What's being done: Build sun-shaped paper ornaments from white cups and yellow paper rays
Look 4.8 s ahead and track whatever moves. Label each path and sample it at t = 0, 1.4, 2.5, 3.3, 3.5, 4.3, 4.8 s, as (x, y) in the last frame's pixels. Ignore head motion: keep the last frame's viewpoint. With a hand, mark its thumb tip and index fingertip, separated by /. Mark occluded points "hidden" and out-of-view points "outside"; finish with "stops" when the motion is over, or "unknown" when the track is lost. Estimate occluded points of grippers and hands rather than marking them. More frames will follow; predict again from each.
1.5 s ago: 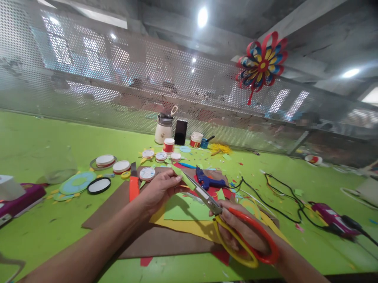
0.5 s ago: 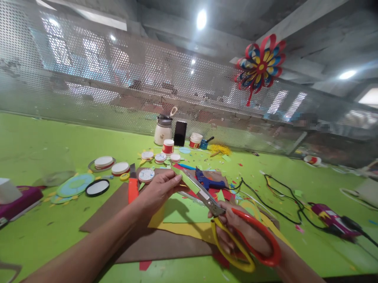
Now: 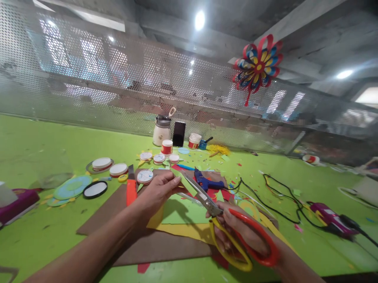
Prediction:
scissors with red and yellow handles: (221, 215) (214, 224) stops
light green paper strip: (180, 178) (188, 185) (180, 191) (173, 197) (174, 199) (176, 200) (180, 183)
left hand: (182, 179)/(185, 184) (192, 186)/(192, 189) (183, 201)/(181, 197) (174, 191)/(178, 189) (176, 194)/(178, 193) (177, 195)/(178, 193) (179, 190)/(176, 190)
right hand: (222, 211)/(211, 220) (192, 190)/(194, 194) (207, 239)/(201, 244) (199, 272)/(199, 272) (198, 278)/(202, 276) (198, 267)/(196, 233) (191, 195)/(188, 190)

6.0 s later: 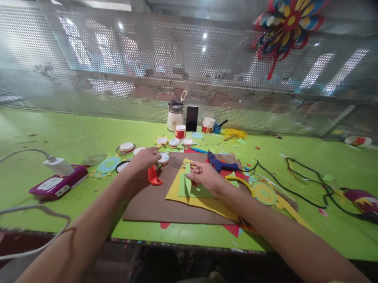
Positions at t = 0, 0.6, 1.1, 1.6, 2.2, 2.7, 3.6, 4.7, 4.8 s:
scissors with red and yellow handles: (230, 182) (230, 182) (230, 182) (230, 182) (224, 185) (234, 182) (229, 182) (220, 184) (234, 192)
light green paper strip: (188, 178) (188, 181) (189, 176) (192, 167) (187, 167) (186, 167) (186, 170) (181, 167) (185, 168)
left hand: (162, 155)/(161, 150) (167, 162)/(163, 155) (167, 160)/(161, 150) (194, 160)/(193, 164) (193, 160)/(190, 164) (192, 159)/(193, 166) (194, 161)/(193, 168) (188, 157)/(186, 158) (190, 159)/(188, 160)
right hand: (184, 176)/(185, 164) (187, 181)/(184, 163) (187, 176)/(187, 157) (192, 170)/(194, 152) (229, 191)/(219, 178) (225, 189)/(221, 178) (220, 190)/(216, 184) (218, 180)/(214, 175) (200, 174)/(199, 173)

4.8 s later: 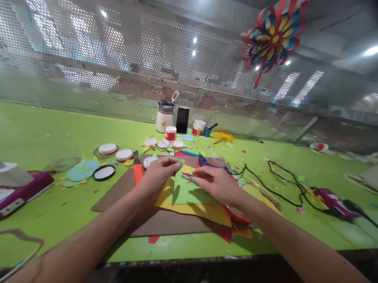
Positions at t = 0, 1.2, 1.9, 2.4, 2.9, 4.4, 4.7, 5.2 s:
light green paper strip: (178, 174) (188, 181) (199, 175) (194, 179) (193, 181) (190, 168) (191, 167) hidden
white cup disc with clock face: (149, 162) (158, 156) (193, 161) (194, 163) (192, 165) (192, 168) (192, 167) (193, 165)
red and white cut paper cup base: hidden (157, 161) (191, 167) (191, 170) (187, 171) (187, 173) (188, 170) (188, 168)
left hand: (185, 164)/(181, 166) (162, 161)/(159, 149) (190, 165)/(188, 150) (188, 156)/(201, 159) (182, 159)/(197, 163) (187, 161)/(198, 170) (188, 164)/(197, 160) (188, 163)/(197, 159)
right hand: (195, 180)/(193, 179) (191, 180)/(182, 166) (199, 159)/(195, 168) (200, 160)/(196, 169) (198, 160)/(193, 173) (191, 175)/(195, 155) (191, 174)/(194, 155) (195, 170)/(197, 153)

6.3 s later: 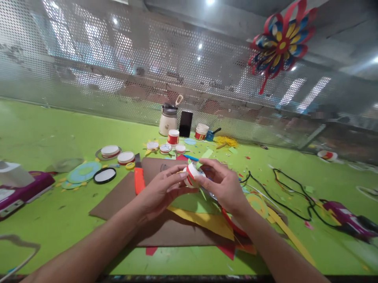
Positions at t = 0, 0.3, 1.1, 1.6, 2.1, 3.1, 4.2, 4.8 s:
light green paper strip: (195, 179) (193, 178) (181, 187) (178, 180) (178, 179) (181, 184) (182, 180) (184, 182)
second light green paper strip: (206, 156) (205, 156) (193, 164) (206, 158) hidden hidden hidden hidden
white cup disc with clock face: (193, 174) (193, 173) (186, 184) (200, 172) (197, 189) hidden hidden hidden
red and white cut paper cup base: (188, 178) (186, 179) (175, 188) (177, 181) (178, 179) stops
left hand: (189, 173)/(196, 167) (188, 175)/(198, 165) (185, 173)/(183, 177) (182, 166)/(181, 169) (181, 166)/(181, 167) (184, 170)/(183, 170) (188, 176)/(184, 167) (184, 171)/(182, 168)
right hand: (196, 178)/(197, 161) (194, 181)/(195, 163) (185, 196)/(184, 172) (197, 179)/(199, 163) (194, 196)/(192, 178) (180, 195)/(180, 201) (184, 191)/(183, 197) (181, 194)/(187, 186)

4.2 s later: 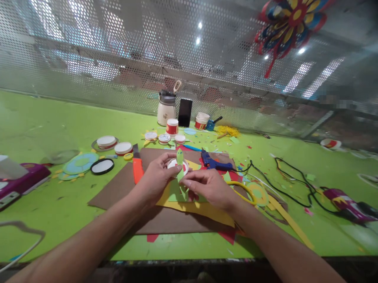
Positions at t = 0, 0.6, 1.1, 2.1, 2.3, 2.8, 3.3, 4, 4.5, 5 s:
light green paper strip: (180, 171) (182, 172) (180, 175) hidden hidden (179, 161) (182, 166) (181, 164) (180, 162) (179, 161)
second light green paper strip: hidden hidden hidden (196, 168) (193, 171) (193, 167) (178, 187) (177, 183) (175, 180) (172, 177)
red and white cut paper cup base: (177, 168) (179, 170) (174, 172) hidden hidden (166, 176) stops
blue hot glue gun: (214, 163) (214, 163) (214, 163) (214, 163) (214, 163) (214, 163) (214, 163) (211, 163) (220, 155) (207, 167)
left hand: (187, 166)/(182, 157) (183, 161)/(181, 158) (181, 161)/(178, 160) unknown
right hand: (183, 182)/(182, 187) (180, 184)/(186, 176) (181, 186)/(179, 172) (197, 172)/(195, 158) (193, 177)/(191, 162) (191, 170)/(193, 153) (181, 183)/(186, 155) (220, 170)/(212, 164) (224, 168)/(218, 166) (220, 181)/(214, 190)

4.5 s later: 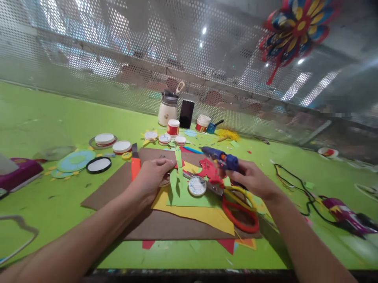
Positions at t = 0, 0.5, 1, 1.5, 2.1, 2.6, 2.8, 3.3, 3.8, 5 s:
light green paper strip: (181, 164) (180, 163) (181, 163) (182, 163) (182, 164) (177, 158) (179, 160) (183, 159) (182, 159) (188, 165)
second light green paper strip: (175, 182) (172, 179) (172, 181) (172, 183) (172, 183) (169, 178) (170, 178) (176, 179) (179, 185) (191, 186)
blue hot glue gun: (223, 159) (210, 171) (210, 173) (211, 174) (211, 175) (217, 167) (216, 167) (220, 167) stops
right hand: (226, 172)/(219, 170) (222, 185)/(215, 195) (223, 189)/(218, 196) (222, 191)/(219, 196) (222, 192)/(218, 195) (223, 180)/(216, 166) (221, 175)/(215, 164) (206, 174)/(202, 174) (176, 182)/(184, 185) (187, 174)/(194, 183)

